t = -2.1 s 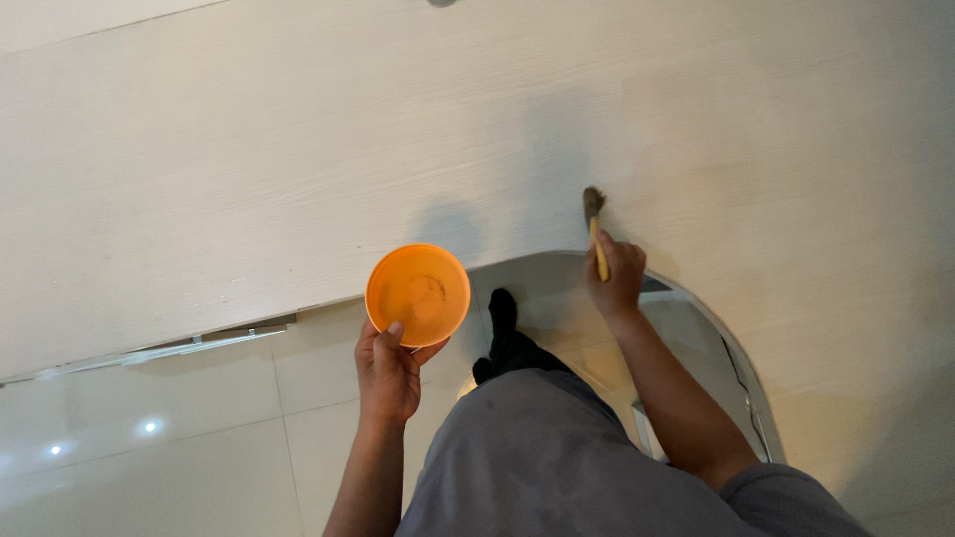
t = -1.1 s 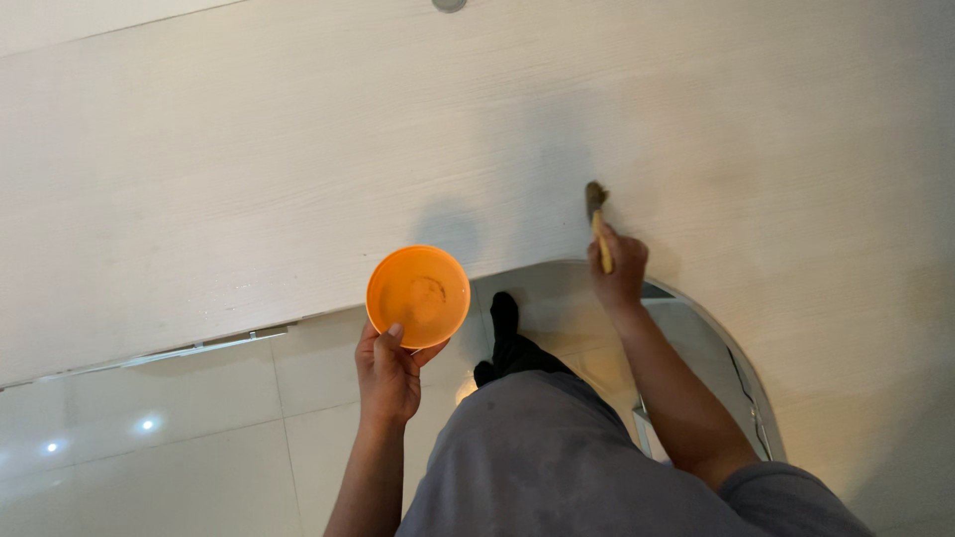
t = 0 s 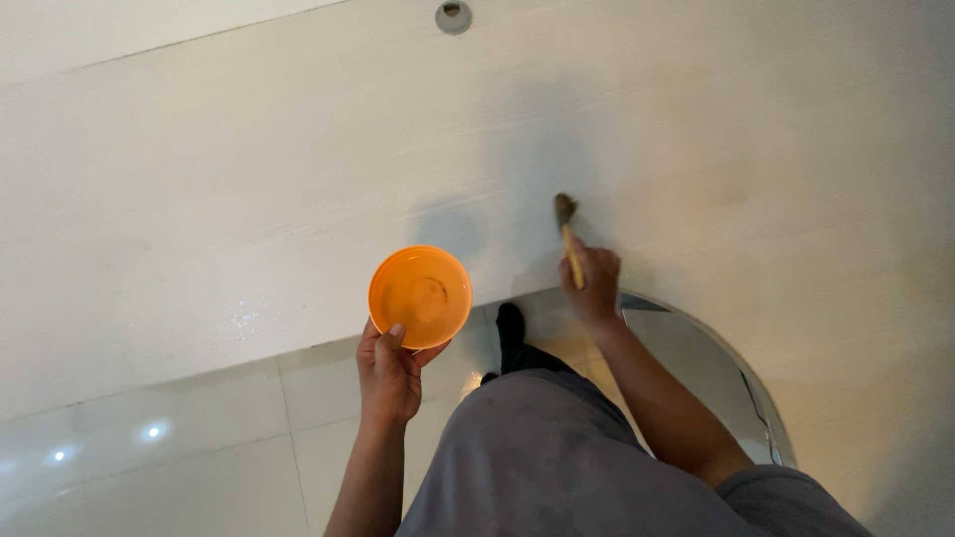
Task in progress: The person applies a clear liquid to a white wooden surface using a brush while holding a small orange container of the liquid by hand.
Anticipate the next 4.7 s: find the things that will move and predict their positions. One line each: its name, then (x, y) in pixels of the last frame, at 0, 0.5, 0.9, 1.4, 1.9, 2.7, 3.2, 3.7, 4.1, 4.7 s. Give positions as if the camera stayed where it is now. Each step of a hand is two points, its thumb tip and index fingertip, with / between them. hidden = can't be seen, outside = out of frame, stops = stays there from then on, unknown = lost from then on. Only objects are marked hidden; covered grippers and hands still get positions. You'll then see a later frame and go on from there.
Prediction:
wooden-handled paintbrush: (570, 239) (574, 247) (565, 255) (554, 248) (532, 252) (576, 235) (551, 234) (573, 227) (559, 232) (547, 235)
right hand: (565, 262)/(572, 240) (573, 271)/(577, 248) (562, 276)/(567, 253) (554, 268)/(555, 248) (531, 275)/(534, 253) (572, 257)/(579, 235) (552, 257)/(555, 237) (571, 247)/(577, 228) (559, 254)/(560, 231) (546, 254)/(548, 233)

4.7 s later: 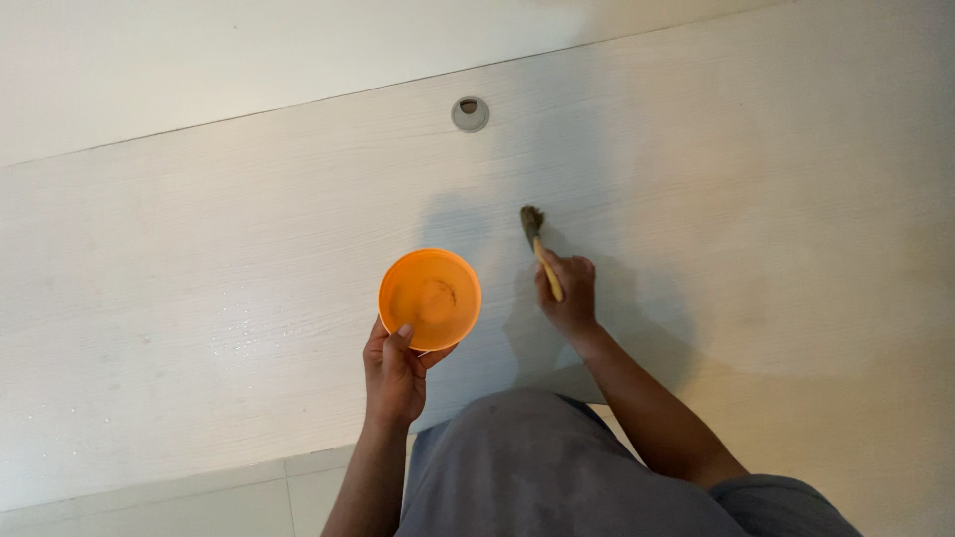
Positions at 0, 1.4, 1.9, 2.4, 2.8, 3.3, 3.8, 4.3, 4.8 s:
wooden-handled paintbrush: (540, 251) (597, 213) (562, 211) (574, 196) (588, 186) (564, 178) (608, 156) (558, 160) (576, 148)
right hand: (540, 269)/(542, 249) (591, 229)/(598, 212) (563, 228)/(565, 211) (571, 214)/(576, 196) (585, 204)/(588, 186) (562, 195)/(567, 177) (602, 172)/(607, 157) (557, 177)/(559, 161) (572, 163)/(577, 146)

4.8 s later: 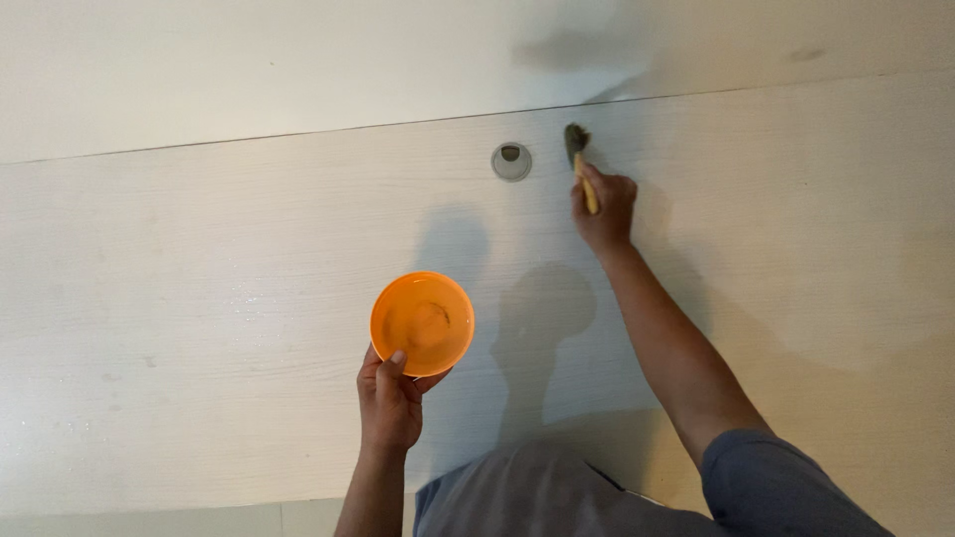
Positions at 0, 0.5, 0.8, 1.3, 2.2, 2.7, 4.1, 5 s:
wooden-handled paintbrush: (582, 167) (611, 140) (571, 143) (560, 142) (576, 159) (574, 172) (575, 191) (549, 196)
right hand: (578, 181)/(582, 165) (605, 157)/(611, 141) (566, 161)/(573, 143) (560, 157)/(561, 140) (572, 173)/(576, 161) (570, 183)/(573, 172) (571, 203)/(574, 191) (546, 211)/(548, 196)

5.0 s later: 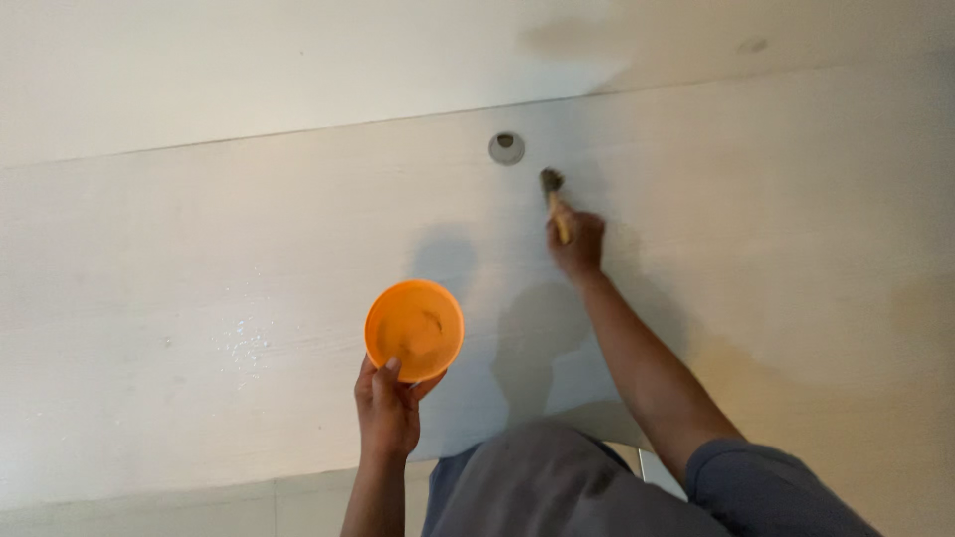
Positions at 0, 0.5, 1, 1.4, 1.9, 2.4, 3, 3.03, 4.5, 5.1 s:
small orange plastic bowl: (415, 331) (419, 334) (446, 333) (445, 331) stops
wooden-handled paintbrush: (557, 204) (582, 185) (536, 199) (572, 197) (583, 206) (557, 215) (538, 224) (542, 225) (554, 244) (544, 255)
left hand: (391, 358)/(398, 335) (397, 358)/(406, 336) (424, 355)/(433, 335) (420, 353)/(429, 328) stops
right hand: (553, 219)/(556, 205) (576, 200)/(581, 186) (535, 212)/(536, 197) (569, 211)/(575, 198) (579, 219)/(583, 207) (556, 227)/(557, 213) (538, 236)/(540, 225) (543, 236)/(545, 224) (555, 258)/(556, 245) (544, 268)/(544, 251)

